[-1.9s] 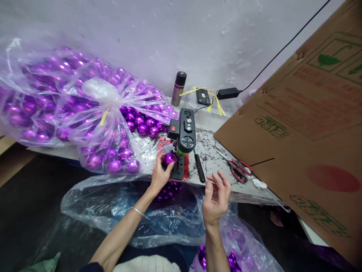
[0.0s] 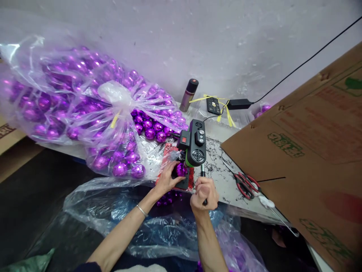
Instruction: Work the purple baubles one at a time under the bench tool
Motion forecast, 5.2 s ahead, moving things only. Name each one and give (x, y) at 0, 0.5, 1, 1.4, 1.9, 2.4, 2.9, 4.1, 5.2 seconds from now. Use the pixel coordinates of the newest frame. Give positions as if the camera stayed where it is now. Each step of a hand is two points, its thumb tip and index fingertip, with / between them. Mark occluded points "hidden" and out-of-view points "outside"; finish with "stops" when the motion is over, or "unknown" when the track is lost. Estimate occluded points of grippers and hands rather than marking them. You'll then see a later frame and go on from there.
shiny purple bauble: (161, 137) (161, 137) (161, 137) (160, 142) (159, 151) (175, 168) (181, 167) (181, 169) hidden
black-handled drill press lever: (204, 193) (211, 187) (209, 187) (208, 189) (209, 188) (209, 189) (208, 190) (196, 190) (207, 190)
left hand: (184, 176)/(180, 163) (182, 178)/(178, 164) (161, 146)/(163, 138) (165, 144)/(162, 135) (161, 149)/(158, 145) (179, 172)/(173, 161) (184, 175)/(181, 161) (184, 176)/(181, 162) unknown
right hand: (202, 186)/(193, 193) (210, 176)/(199, 188) (207, 177)/(197, 188) (206, 179)/(196, 187) (206, 178)/(198, 188) (207, 180)/(198, 190) (206, 180)/(197, 191) (196, 190)/(188, 193) (205, 180)/(196, 190)

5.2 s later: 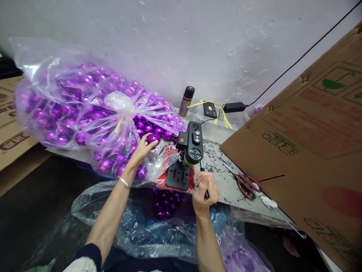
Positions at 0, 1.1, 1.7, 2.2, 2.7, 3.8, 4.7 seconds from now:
shiny purple bauble: (167, 135) (167, 135) (167, 135) (167, 135) (167, 135) (169, 139) (167, 161)
black-handled drill press lever: (205, 187) (208, 185) (199, 190) (199, 190) (196, 192) (201, 189) (208, 183)
right hand: (203, 177)/(195, 187) (204, 175)/(196, 184) (200, 185)/(190, 191) (199, 187)/(190, 192) (197, 187)/(189, 192) (200, 180)/(192, 190) (206, 173)/(197, 184)

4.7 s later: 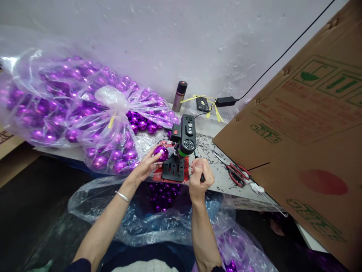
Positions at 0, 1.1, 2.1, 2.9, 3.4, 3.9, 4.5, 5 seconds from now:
shiny purple bauble: (161, 154) (177, 163) (177, 162) (174, 164) (154, 205) hidden hidden hidden
shiny purple bauble: (152, 128) (152, 128) (152, 128) (152, 128) (153, 130) (154, 134) (173, 165) (176, 164)
black-handled drill press lever: (201, 172) (199, 174) (193, 180) (198, 175) (198, 175) (198, 174) (201, 173) (197, 177)
left hand: (162, 152)/(162, 145) (178, 170)/(174, 157) (178, 170)/(175, 158) (178, 171)/(174, 158) (158, 136)/(154, 127) (154, 130)/(155, 132) (175, 170)/(169, 159) (179, 169)/(174, 157)
right hand: (198, 162)/(191, 173) (196, 167)/(189, 177) (192, 177)/(184, 182) (198, 168)/(190, 176) (196, 167)/(188, 176) (197, 166)/(189, 176) (197, 164)/(190, 173) (194, 170)/(187, 178)

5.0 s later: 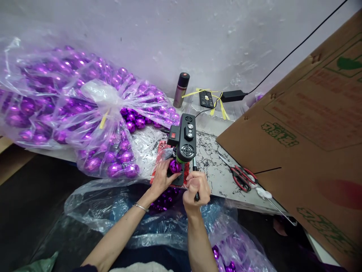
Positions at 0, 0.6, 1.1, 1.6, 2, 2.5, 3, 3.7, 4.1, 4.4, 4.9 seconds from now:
shiny purple bauble: (175, 166) (175, 167) (176, 167) (162, 215) hidden hidden hidden hidden hidden hidden hidden
shiny purple bauble: (140, 123) (140, 123) (140, 123) (140, 123) (142, 128) (145, 136) (159, 164) (169, 162) stops
left hand: (179, 171)/(173, 158) (179, 171)/(174, 159) (179, 170)/(174, 158) (170, 192)/(166, 170) (146, 125)/(143, 119) (149, 133)/(148, 129) (163, 166)/(162, 155) (173, 168)/(170, 153) stops

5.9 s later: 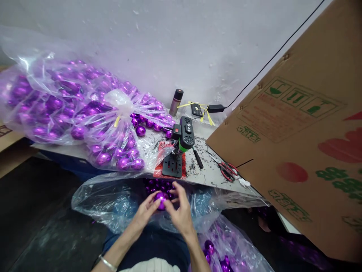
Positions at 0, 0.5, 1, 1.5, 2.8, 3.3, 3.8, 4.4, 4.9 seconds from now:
shiny purple bauble: (161, 200) (224, 231) hidden hidden hidden hidden hidden hidden hidden
shiny purple bauble: (140, 131) (140, 131) (144, 133) (147, 135) (172, 160) (174, 161) stops
black-handled drill press lever: (199, 159) (199, 159) (199, 159) (199, 159) (199, 159) (199, 159) (199, 159) (193, 171) (189, 170)
left hand: (159, 198)/(161, 191) (158, 182)/(159, 177) (144, 133)/(142, 128) (151, 136)/(149, 133) (175, 164)/(169, 154) (177, 167)/(173, 156) stops
right hand: (168, 197)/(172, 183) (220, 221)/(226, 219) unknown

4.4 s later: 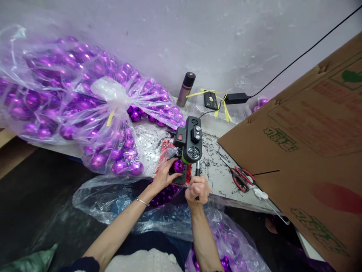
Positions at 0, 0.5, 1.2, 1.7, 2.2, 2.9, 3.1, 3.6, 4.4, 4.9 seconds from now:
shiny purple bauble: (179, 167) (178, 166) (167, 191) hidden hidden hidden hidden hidden hidden hidden
shiny purple bauble: hidden hidden hidden hidden (164, 150) (177, 166) (177, 165) (178, 163) (173, 161) (177, 163)
black-handled drill press lever: (197, 190) (193, 188) (202, 187) (200, 188) (209, 181) (207, 184) stops
left hand: (182, 174)/(179, 160) (181, 174)/(178, 159) (169, 178)/(169, 163) (165, 126)/(164, 118) (168, 151)/(164, 142) (179, 171)/(175, 158) (179, 171)/(175, 158) (180, 171)/(176, 158) (176, 163)/(173, 155) (179, 171)/(175, 158)
right hand: (195, 187)/(188, 190) (192, 187)/(186, 190) (200, 178)/(191, 184) (199, 179)/(190, 188) (205, 172)/(196, 181) (204, 174)/(195, 182) (204, 175)/(195, 183) stops

